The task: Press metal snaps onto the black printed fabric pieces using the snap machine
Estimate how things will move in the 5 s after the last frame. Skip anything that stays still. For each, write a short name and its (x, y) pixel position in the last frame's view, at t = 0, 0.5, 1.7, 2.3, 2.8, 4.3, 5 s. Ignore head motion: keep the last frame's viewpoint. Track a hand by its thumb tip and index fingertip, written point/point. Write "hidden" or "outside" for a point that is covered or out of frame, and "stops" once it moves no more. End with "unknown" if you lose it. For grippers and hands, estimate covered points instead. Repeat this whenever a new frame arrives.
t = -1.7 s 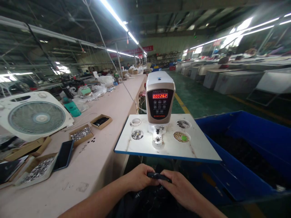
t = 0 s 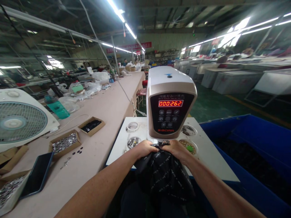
black printed fabric piece: (163, 171) (165, 172) (161, 171) (161, 172) (162, 172) (169, 171) hidden
left hand: (158, 151)/(157, 151) (159, 151)/(155, 151) (156, 150)/(154, 148) (154, 152)/(154, 148) (154, 152)/(154, 149) (149, 162)/(152, 151) outside
right hand: (161, 147)/(160, 148) (161, 147)/(162, 149) (162, 146)/(161, 147) (162, 146)/(161, 147) (162, 146)/(161, 147) (177, 144)/(174, 148) unknown

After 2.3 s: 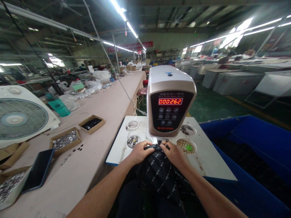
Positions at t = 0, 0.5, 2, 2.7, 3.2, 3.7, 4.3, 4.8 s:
black printed fabric piece: (160, 170) (161, 169) (168, 168) hidden hidden hidden hidden hidden
left hand: (154, 150)/(153, 146) (153, 150)/(153, 147) (148, 159)/(151, 149) outside unknown
right hand: (161, 145)/(161, 145) (162, 145)/(161, 145) (176, 143)/(174, 146) unknown

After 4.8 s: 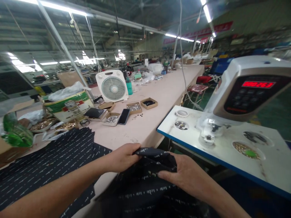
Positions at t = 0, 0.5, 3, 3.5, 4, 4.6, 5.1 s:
black printed fabric piece: (148, 185) (159, 181) hidden (166, 180) (170, 195) (178, 207) (174, 211)
small metal snap: hidden hidden (142, 114) (159, 156) (171, 187) (174, 196) (172, 196)
left hand: (139, 157)/(140, 159) (155, 178)/(157, 166) unknown
right hand: (161, 172)/(158, 164) (165, 159)/(158, 155) (143, 114)/(142, 116) (159, 156)/(160, 155) (175, 190)/(172, 187) (178, 199)/(174, 187) (179, 204)/(171, 197)

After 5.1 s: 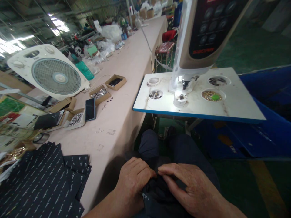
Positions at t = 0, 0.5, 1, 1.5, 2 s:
black printed fabric piece: (158, 195) (157, 189) (158, 184) (160, 183) (157, 184)
left hand: (154, 181)/(156, 180) (150, 182)/(154, 179) (150, 184)/(153, 185) (151, 184)/(149, 184) (161, 189)/(154, 187)
right hand: (165, 176)/(157, 174) (170, 194)/(152, 170) (169, 180)/(155, 166) (169, 178)/(157, 163) (166, 178)/(160, 162)

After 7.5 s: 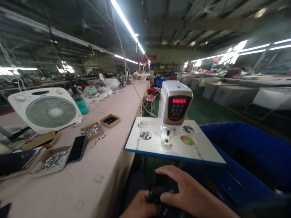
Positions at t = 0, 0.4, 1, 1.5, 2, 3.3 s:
black printed fabric piece: (161, 201) outside outside (171, 195) (168, 180) (167, 159)
left hand: (166, 210)/(164, 209) (163, 210)/(161, 207) (168, 200)/(162, 199) (170, 179)/(167, 177) (170, 166)/(167, 165) (167, 141)/(167, 141)
right hand: (164, 197)/(156, 173) (168, 200)/(163, 197) (168, 185)/(162, 187) (175, 177)/(180, 182) (172, 159)/(174, 167) (169, 138)/(170, 141)

